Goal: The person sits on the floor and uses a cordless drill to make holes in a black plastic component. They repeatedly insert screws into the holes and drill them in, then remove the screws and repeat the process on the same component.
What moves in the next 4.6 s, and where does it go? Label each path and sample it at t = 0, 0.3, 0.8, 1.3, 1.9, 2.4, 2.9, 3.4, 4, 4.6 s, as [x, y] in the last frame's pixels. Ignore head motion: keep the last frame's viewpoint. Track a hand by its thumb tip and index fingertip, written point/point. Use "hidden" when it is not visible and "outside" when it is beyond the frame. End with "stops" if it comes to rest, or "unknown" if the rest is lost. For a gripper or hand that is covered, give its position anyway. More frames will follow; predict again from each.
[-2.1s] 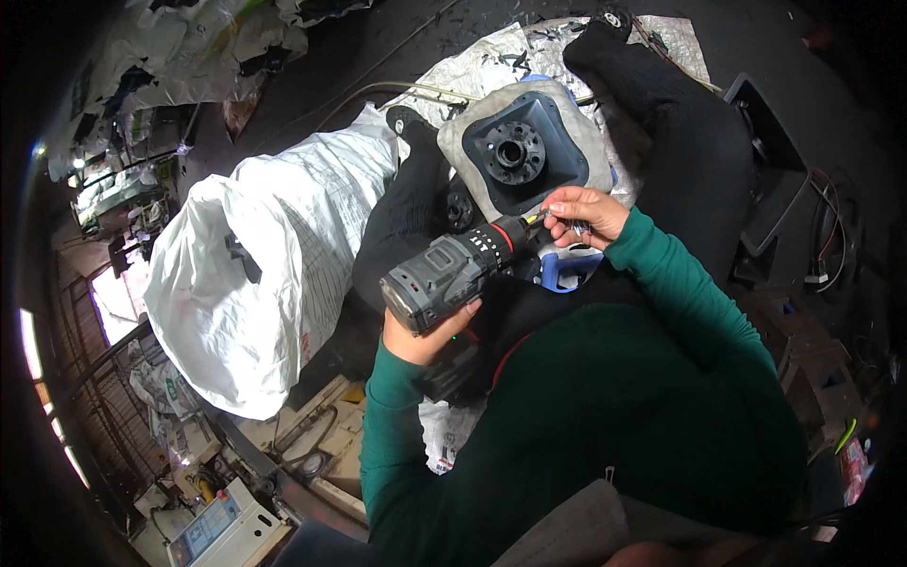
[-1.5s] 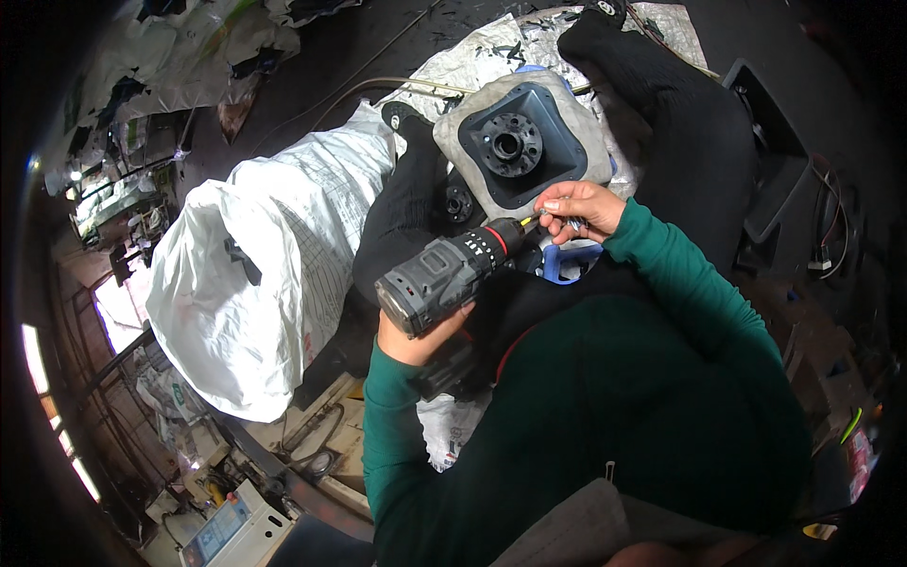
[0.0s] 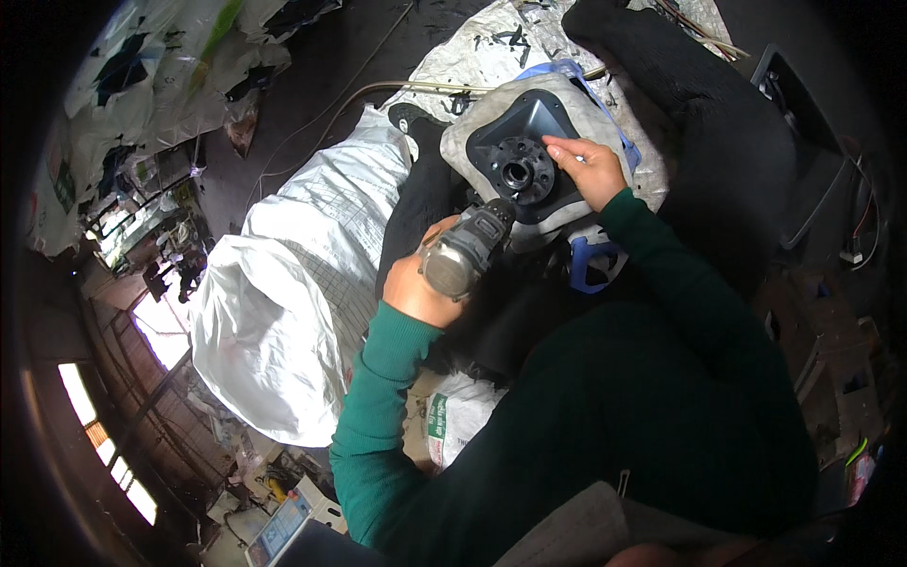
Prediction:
grey cordless drill: [465, 251] [468, 258] [459, 281] [499, 301] [513, 312] [478, 259] [468, 259] [474, 275] [479, 249] [501, 238]
left hand: [466, 282]/[462, 228] [473, 268]/[482, 233] [484, 309]/[474, 264] [523, 319]/[507, 280] [515, 324]/[511, 282] [496, 279]/[480, 234] [481, 282]/[476, 238] [487, 295]/[483, 256] [489, 273]/[484, 227] [502, 253]/[513, 215]
right hand: [551, 151]/[545, 141] [546, 159]/[544, 149] [565, 141]/[557, 132] [587, 189]/[577, 185] [569, 192]/[558, 194] [556, 188]/[554, 187] [558, 180]/[559, 188] [547, 185]/[533, 195] [544, 193]/[544, 196] [537, 203]/[542, 205]

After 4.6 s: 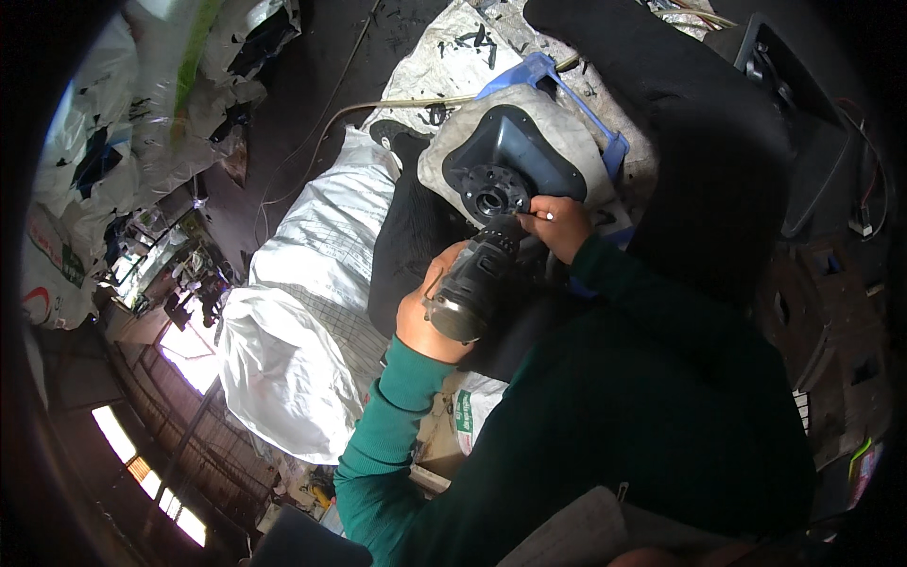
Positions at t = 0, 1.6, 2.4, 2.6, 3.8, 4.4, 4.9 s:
grey cordless drill: [475, 281] [466, 309] [443, 307] [416, 250] [443, 245] [569, 321] [545, 322]
black plastic horn with round flange: [510, 164] [509, 183] [509, 183] [507, 171] [507, 160] [367, 292] hidden
left hand: [479, 293]/[483, 257] [502, 374]/[474, 334] [476, 368]/[457, 332] [447, 308]/[428, 273] [439, 274]/[440, 235] [548, 375]/[528, 339] [451, 443]/[435, 428]
right hand: [519, 220]/[525, 220] [546, 236]/[533, 232] [539, 223]/[532, 229] [531, 162]/[531, 166] [512, 192]/[533, 196] [421, 304]/[434, 288] [435, 369]/[420, 360]

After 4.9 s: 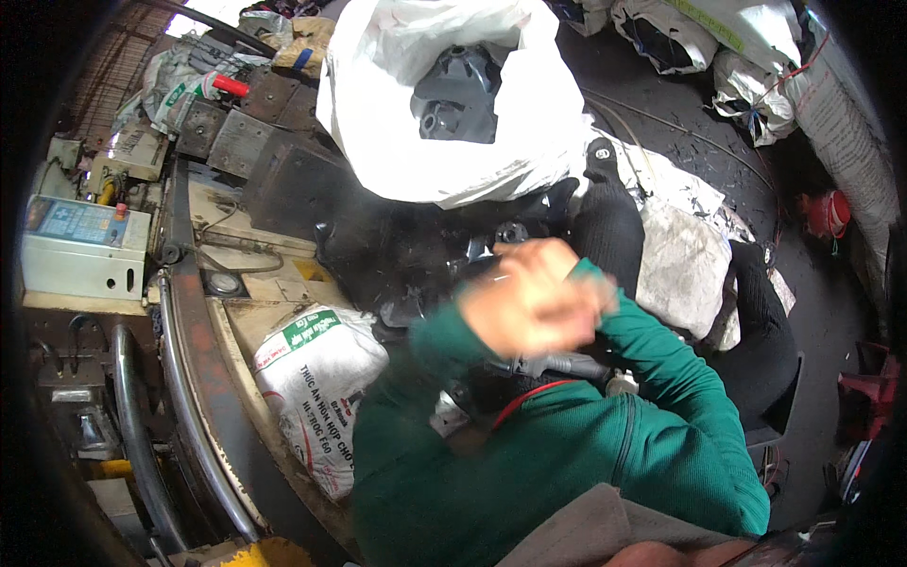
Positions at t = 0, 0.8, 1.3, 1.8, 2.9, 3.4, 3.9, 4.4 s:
grey cordless drill: [546, 369] [546, 369] [546, 369] [546, 369] [627, 293] [622, 280] [614, 279] [618, 265]
black square plastic horn: hidden [414, 54] [681, 276] [677, 261] stops
round black plastic flange: hidden hidden [764, 377] [711, 271] [699, 266] stops
left hand: [577, 332]/[593, 301] [375, 19]/[360, 24] [696, 259]/[694, 249] [629, 326]/[644, 310] [658, 322]/[693, 284] [654, 320]/[690, 274] [650, 324]/[681, 274] [654, 296]/[687, 272]
right hand: [505, 267]/[497, 246] [779, 413]/[777, 411] [754, 387]/[753, 391] [711, 291]/[714, 284] [732, 303]/[706, 284] [713, 306]/[701, 291] [711, 305]/[701, 301] [704, 304]/[693, 294]

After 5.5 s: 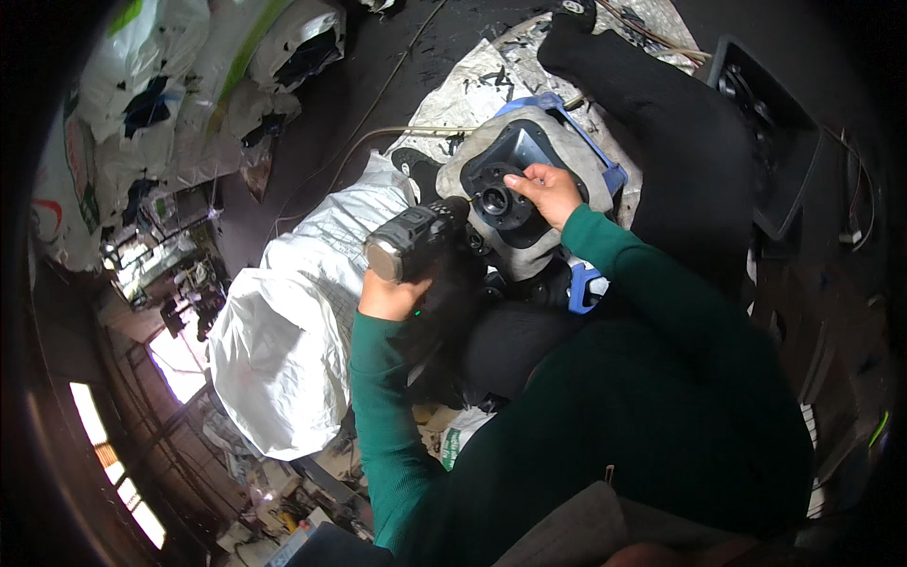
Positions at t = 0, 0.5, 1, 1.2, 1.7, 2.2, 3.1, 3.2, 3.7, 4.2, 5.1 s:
grey cordless drill: [414, 240] [419, 234] [435, 235] [414, 245] [480, 312] [483, 321] [445, 298] [446, 292] [462, 265] [459, 265] [494, 325]
left hand: [426, 274]/[418, 245] [432, 273]/[423, 242] [449, 267]/[436, 236] [447, 274]/[433, 243] [504, 341]/[483, 292] [498, 343]/[485, 299] [466, 320]/[447, 278] [466, 314]/[447, 271] [455, 291]/[456, 240] [458, 301]/[459, 248] [512, 338]/[499, 297]
right hand: [505, 179]/[515, 187] [512, 189]/[532, 189] [520, 186]/[548, 195] [521, 184]/[542, 184] [565, 186]/[533, 226] [554, 220]/[528, 201] [554, 184]/[551, 185] [541, 182]/[541, 182] [531, 190]/[538, 193] [531, 197]/[538, 200] [570, 212]/[550, 199]

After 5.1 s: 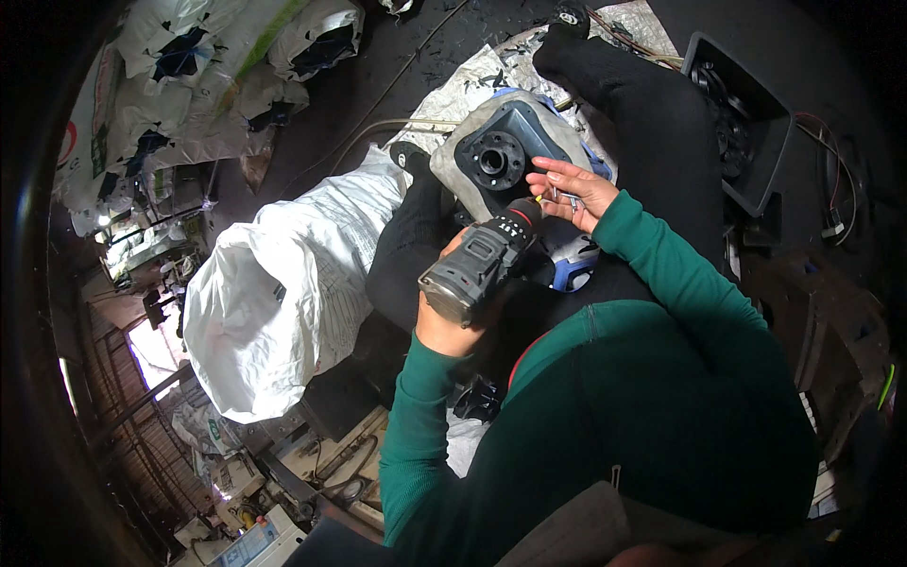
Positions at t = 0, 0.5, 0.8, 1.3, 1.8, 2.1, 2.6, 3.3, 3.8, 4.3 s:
grey cordless drill: [476, 264] [470, 256] [467, 259] [464, 276] [438, 212] [459, 203] [469, 197] [449, 250] [474, 256] [447, 257]
left hand: [494, 285]/[483, 236] [491, 289]/[474, 234] [486, 293]/[473, 238] [475, 296]/[473, 245] [455, 246]/[447, 215] [461, 234]/[465, 184] [464, 216]/[479, 176] [472, 274]/[467, 243] [484, 284]/[479, 236] [470, 289]/[467, 255]
right hand: [554, 175]/[536, 167] [545, 175]/[533, 196] [536, 176]/[526, 199] [524, 192]/[513, 221] [546, 158]/[540, 169] [520, 158]/[525, 171] [508, 156]/[522, 175] [561, 134]/[528, 161] [543, 164]/[520, 192] [533, 187]/[521, 188]

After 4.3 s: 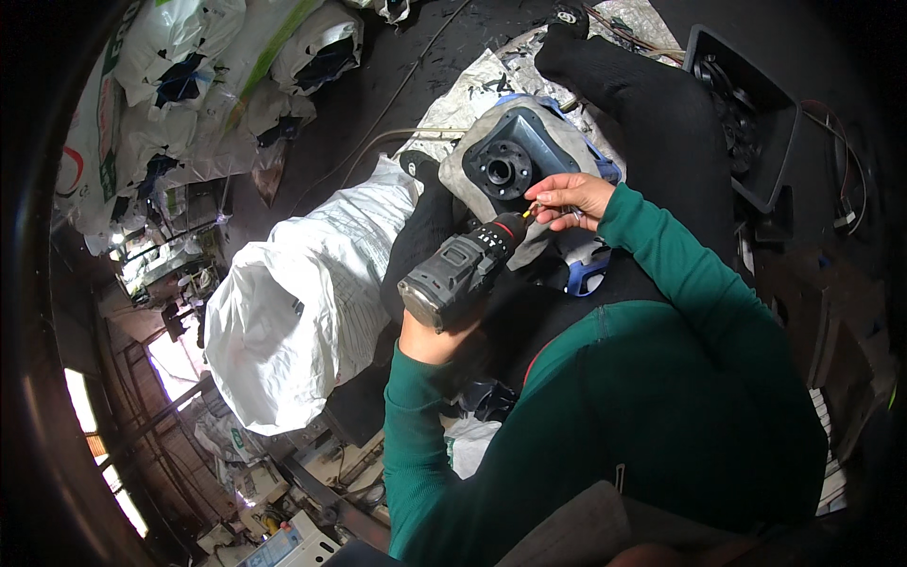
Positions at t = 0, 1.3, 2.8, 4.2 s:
grey cordless drill: [458, 272] [442, 186] [499, 385] [525, 353]
black square plastic horn: [514, 160] [518, 164] [431, 351] hidden
round black plastic flange: [502, 170] [505, 178] [454, 355] hidden
left hand: [482, 303]/[477, 270] [446, 228]/[439, 186] [544, 374]/[537, 340] [412, 195]/[417, 182]
right hand: [540, 196]/[528, 197] [513, 175]/[528, 184] [445, 356]/[437, 345] [719, 84]/[726, 78]

